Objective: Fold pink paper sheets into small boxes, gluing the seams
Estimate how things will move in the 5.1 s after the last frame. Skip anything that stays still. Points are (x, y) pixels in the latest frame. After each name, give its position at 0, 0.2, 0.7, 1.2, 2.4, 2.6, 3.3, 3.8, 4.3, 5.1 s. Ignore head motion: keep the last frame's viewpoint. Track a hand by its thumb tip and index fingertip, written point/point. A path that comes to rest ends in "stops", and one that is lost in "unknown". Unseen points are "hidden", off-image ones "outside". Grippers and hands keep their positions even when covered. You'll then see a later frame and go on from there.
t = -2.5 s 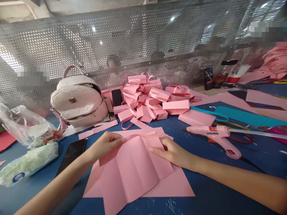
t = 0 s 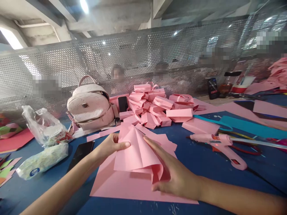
creased pink paper sheet: (140, 154) (143, 156) (154, 174) (168, 208) (160, 184) (152, 179) (140, 175) (138, 174) (139, 174) (140, 180)
left hand: (132, 144)/(131, 145) (136, 147)/(134, 148) (150, 176)/(142, 162) (111, 143)/(95, 154) (116, 157)/(112, 144) (127, 166)/(121, 165) (120, 160)/(114, 154) (121, 165)/(120, 156) (120, 169)/(123, 160) (115, 160)/(123, 158)
right hand: (152, 187)/(147, 138) (154, 168)/(147, 136) (168, 159)/(147, 140) (204, 159)/(188, 147) (165, 146)/(164, 144) (161, 143)/(160, 142) (151, 147)/(156, 152) (153, 148)/(163, 155) (153, 148)/(170, 156) (154, 150)/(169, 157)

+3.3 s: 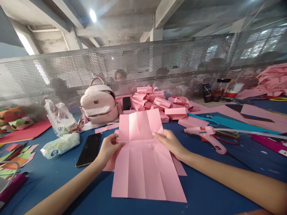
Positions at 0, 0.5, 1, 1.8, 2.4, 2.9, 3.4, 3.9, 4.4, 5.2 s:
creased pink paper sheet: (143, 150) (142, 149) (143, 149) (144, 151) (147, 163) (147, 166) (150, 168) (146, 170) (149, 162) (147, 158)
left hand: (128, 142)/(122, 139) (129, 145)/(127, 141) (127, 149)/(129, 144) (125, 140)/(129, 142) (132, 152)/(131, 154) (134, 158)/(132, 157) (135, 159)/(133, 159) (131, 146)/(126, 158) (132, 148)/(132, 154) (130, 146)/(134, 145)
right hand: (152, 133)/(156, 138) (154, 133)/(161, 140) (154, 133)/(167, 140) (154, 134)/(166, 141) (151, 141)/(166, 145) (149, 143)/(159, 147) (127, 136)/(126, 125) (130, 132)/(131, 131) (132, 123)/(133, 123) (132, 119)/(132, 120)

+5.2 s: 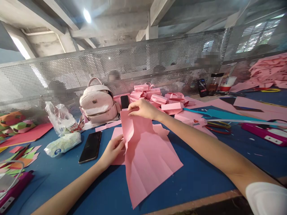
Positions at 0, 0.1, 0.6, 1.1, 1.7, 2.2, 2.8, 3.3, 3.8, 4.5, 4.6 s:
creased pink paper sheet: (144, 149) (144, 149) (142, 146) (140, 145) (141, 149) (140, 145) (141, 156) (151, 169) (152, 169) (153, 172) (153, 171)
left hand: (128, 139)/(132, 139) (127, 138)/(132, 136) (127, 141)/(125, 132) (123, 137)/(123, 137) (126, 139)/(125, 135) (123, 137)/(125, 138) (128, 140)/(127, 145) (145, 142)/(139, 139) (139, 147)/(138, 146) (138, 160)/(142, 148) (134, 155)/(141, 147)
right hand: (129, 115)/(129, 115) (129, 114)/(129, 115) (131, 114)/(129, 116) (128, 110)/(127, 108) (132, 112)/(129, 110) (141, 113)/(139, 95) (160, 128)/(156, 120) (151, 139)/(150, 136) (151, 143)/(145, 146) (149, 160)/(140, 144) (150, 156)/(140, 143)

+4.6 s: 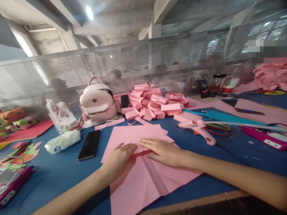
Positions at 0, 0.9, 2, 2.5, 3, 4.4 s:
creased pink paper sheet: (149, 171) (144, 157) (143, 150) (144, 154) (142, 153) (142, 154)
left hand: (131, 155)/(139, 147) (138, 159)/(140, 142) (139, 159)/(145, 151) (137, 160)/(145, 157) (134, 157)/(135, 151) (135, 165)/(134, 152)
right hand: (147, 156)/(138, 143) (146, 151)/(137, 138) (142, 150)/(135, 135) (134, 151)/(124, 137) (134, 152)/(125, 140) (117, 148)/(110, 141)

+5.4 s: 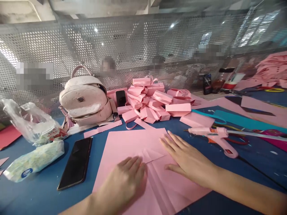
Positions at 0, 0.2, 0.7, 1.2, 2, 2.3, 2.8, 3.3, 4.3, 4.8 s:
creased pink paper sheet: (155, 182) (158, 187) (154, 180) (153, 179) (149, 163) (153, 166) (148, 163) (145, 159) (142, 157) (141, 164)
left hand: (142, 174)/(146, 165) (143, 173)/(152, 159) (125, 200)/(124, 163) (146, 155)/(143, 148) (136, 139)/(134, 141) (134, 144)/(132, 138) (134, 152)/(130, 138) (126, 145)/(123, 132) (129, 150)/(132, 148) (127, 156)/(128, 157)
right hand: (162, 166)/(159, 140) (155, 177)/(144, 151) (173, 170)/(166, 142) (164, 153)/(160, 136) (167, 133)/(154, 119) (150, 142)/(143, 138) (146, 145)/(136, 138) (146, 153)/(135, 149) (150, 167)/(139, 168) (146, 177)/(139, 178)

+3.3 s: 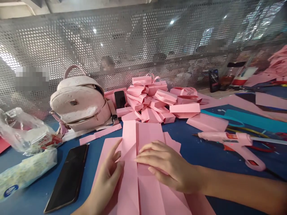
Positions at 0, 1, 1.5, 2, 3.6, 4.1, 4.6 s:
creased pink paper sheet: (148, 176) (145, 174) (144, 181) (158, 192) (143, 192) (153, 201) (155, 211)
left hand: (125, 157)/(121, 139) (128, 164)/(133, 160) (126, 169)/(128, 169) (122, 175)/(138, 176) unknown
right hand: (150, 169)/(136, 163) (155, 191)/(141, 191) (151, 201)/(141, 200) (158, 162)/(144, 167) (161, 176)/(144, 147) (157, 167)/(152, 175) outside/(141, 178)

